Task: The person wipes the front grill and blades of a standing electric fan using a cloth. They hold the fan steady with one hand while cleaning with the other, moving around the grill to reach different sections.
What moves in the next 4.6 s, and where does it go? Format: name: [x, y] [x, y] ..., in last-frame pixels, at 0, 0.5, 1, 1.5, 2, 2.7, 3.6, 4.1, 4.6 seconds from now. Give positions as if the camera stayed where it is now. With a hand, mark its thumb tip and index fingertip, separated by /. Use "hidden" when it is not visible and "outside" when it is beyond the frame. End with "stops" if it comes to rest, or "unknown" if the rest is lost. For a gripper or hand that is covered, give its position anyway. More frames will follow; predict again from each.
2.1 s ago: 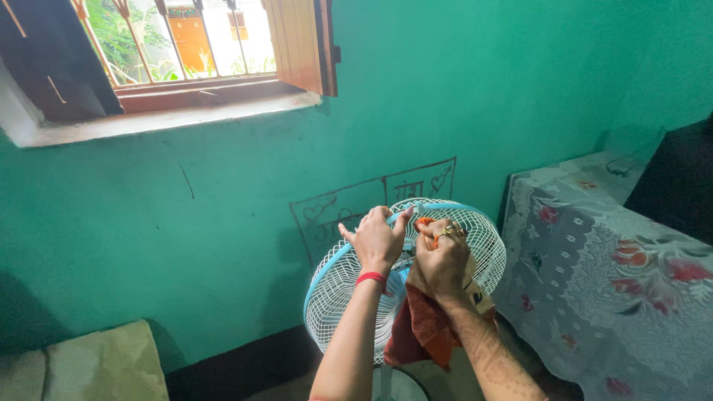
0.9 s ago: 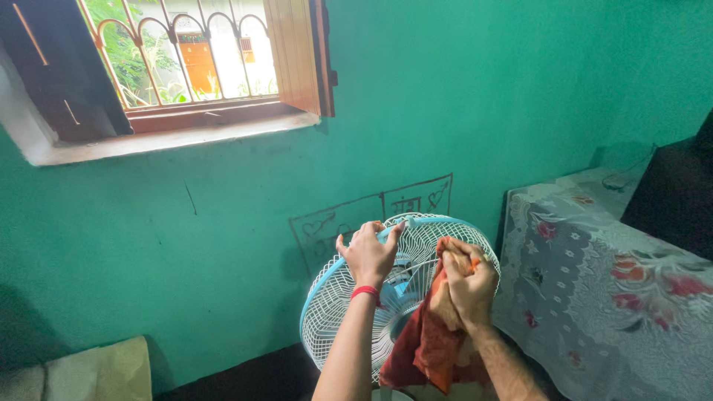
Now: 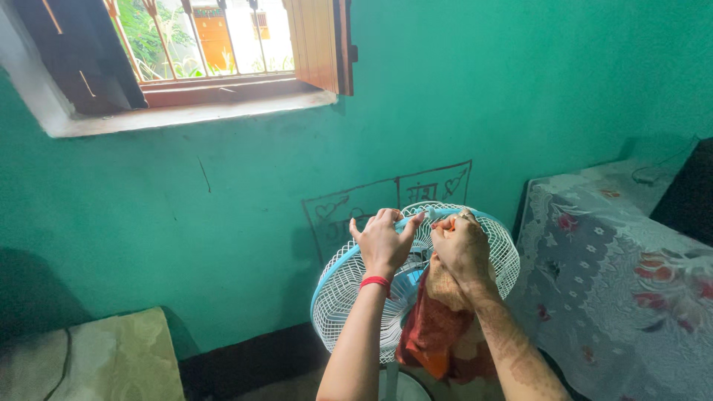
red and orange cloth: [438, 314] [431, 317] [426, 327] [460, 327] [447, 301] [445, 310] [451, 349] [460, 308] [452, 307]
left hand: [421, 215]/[400, 221] [420, 217]/[400, 220] [420, 215]/[399, 219] [426, 214]/[394, 211] [438, 212]/[400, 218] stops
right hand: [435, 228]/[440, 228] [438, 241]/[444, 240] [437, 256]/[445, 261] [456, 239]/[454, 239] [439, 217]/[447, 219] [448, 233]/[455, 229] [460, 289]/[459, 285] [447, 214]/[456, 220] [451, 221]/[461, 225]

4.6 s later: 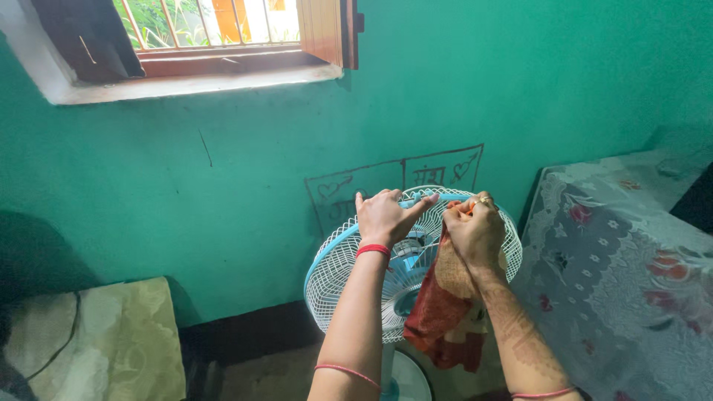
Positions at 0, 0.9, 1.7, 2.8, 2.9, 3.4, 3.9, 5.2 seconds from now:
red and orange cloth: [446, 295] [442, 300] [452, 318] [465, 287] [464, 288] [459, 292] [452, 300] [483, 287]
left hand: [437, 200]/[401, 205] [440, 198]/[400, 197] [440, 200]/[398, 192] [450, 189]/[430, 190] [451, 188]/[431, 189] [448, 186]/[429, 190] [448, 184]/[428, 189] [460, 196]/[445, 189]
right hand: [451, 208]/[462, 212] [453, 224]/[463, 233] [454, 245]/[463, 246] [455, 198]/[462, 202] [457, 200]/[464, 204] [461, 211]/[469, 212] [453, 226]/[467, 228] [458, 198]/[478, 210]

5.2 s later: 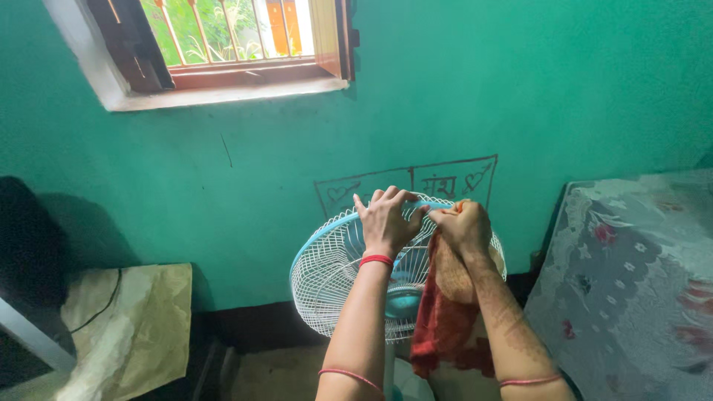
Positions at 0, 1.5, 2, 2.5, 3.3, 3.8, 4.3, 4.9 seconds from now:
red and orange cloth: [450, 301] [440, 323] [448, 298] [447, 303] [430, 324] [445, 308] [447, 299] [441, 306]
left hand: [427, 207]/[414, 200] [424, 207]/[412, 205] [439, 237]/[418, 197] stops
right hand: [433, 210]/[453, 223] [435, 256]/[438, 253] [448, 210]/[451, 213] [446, 215]/[459, 229] [437, 265]/[442, 252] [460, 212]/[461, 212] [448, 217]/[462, 229] [452, 232]/[466, 240]

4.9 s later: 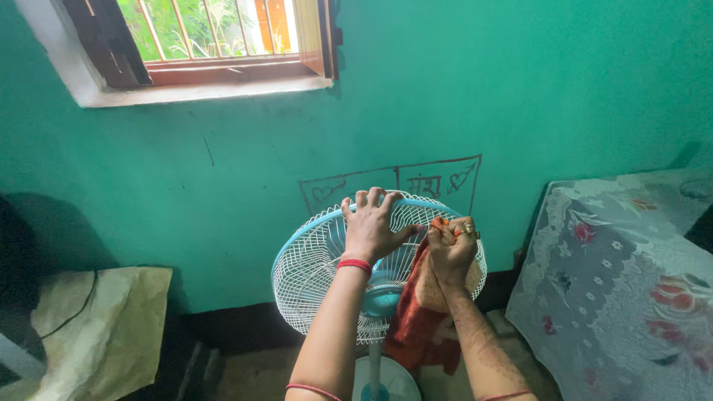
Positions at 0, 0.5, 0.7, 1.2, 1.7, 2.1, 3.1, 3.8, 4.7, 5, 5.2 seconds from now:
red and orange cloth: [423, 301] [419, 314] [421, 318] [438, 300] [439, 295] [430, 299] [418, 311] [442, 298] [433, 304] [432, 303] [436, 309]
left hand: [422, 230]/[399, 195] [422, 228]/[398, 194] [422, 229]/[397, 194] [425, 236]/[412, 192] stops
right hand: [434, 228]/[448, 236] [424, 248]/[433, 249] [426, 251]/[434, 248] [444, 210]/[447, 213] [438, 210]/[444, 215] [438, 224]/[446, 224] [428, 242]/[435, 241] [447, 209]/[449, 217] [452, 227]/[456, 230] [449, 230]/[452, 229] [445, 235]/[450, 233]

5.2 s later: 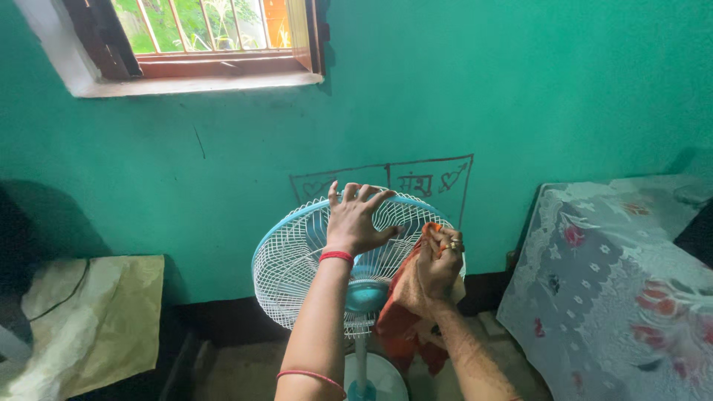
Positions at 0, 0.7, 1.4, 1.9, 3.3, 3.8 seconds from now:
red and orange cloth: [410, 305] [412, 315] [443, 293] [428, 306] [423, 296] [437, 295]
left hand: [403, 234]/[391, 194] [402, 237]/[392, 196] [412, 231]/[392, 192] [419, 230]/[395, 191] stops
right hand: [422, 233]/[428, 231] [415, 250]/[418, 248] [443, 214]/[446, 211] [432, 221]/[442, 237] [451, 225]/[462, 224] [441, 224]/[449, 235]

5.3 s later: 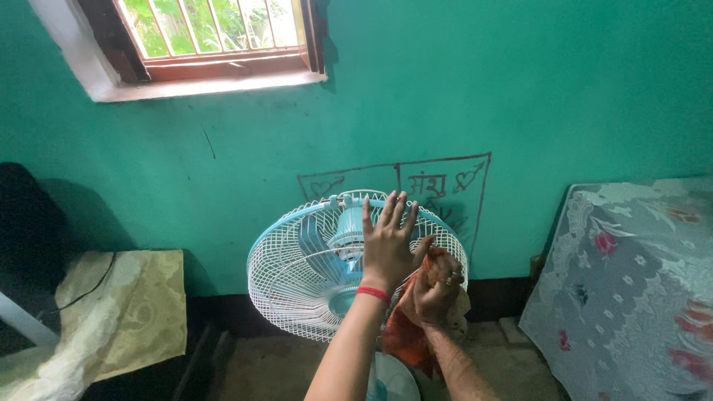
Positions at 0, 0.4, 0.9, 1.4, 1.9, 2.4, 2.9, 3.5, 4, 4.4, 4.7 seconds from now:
red and orange cloth: [410, 323] [417, 340] [441, 319] [437, 323] [417, 343] [442, 331] [447, 311] [429, 320] [417, 327] [440, 333] [451, 320]
left hand: [433, 238]/[413, 203] [436, 246]/[411, 206] [440, 247]/[423, 211] [437, 246]/[421, 210] [432, 246]/[422, 216] [433, 246]/[421, 219] [434, 243]/[421, 218] [433, 244]/[422, 217] [433, 247]/[422, 220] [437, 247]/[424, 220] [437, 253]/[436, 223]
right hand: [422, 265]/[434, 251] [426, 275]/[426, 255] [451, 235]/[461, 249] [445, 248]/[451, 251] [423, 266]/[427, 250] [445, 266]/[453, 260] [445, 235]/[452, 242] [446, 245]/[454, 261] [437, 262]/[444, 262] [453, 263]/[454, 263] [452, 239]/[459, 246]

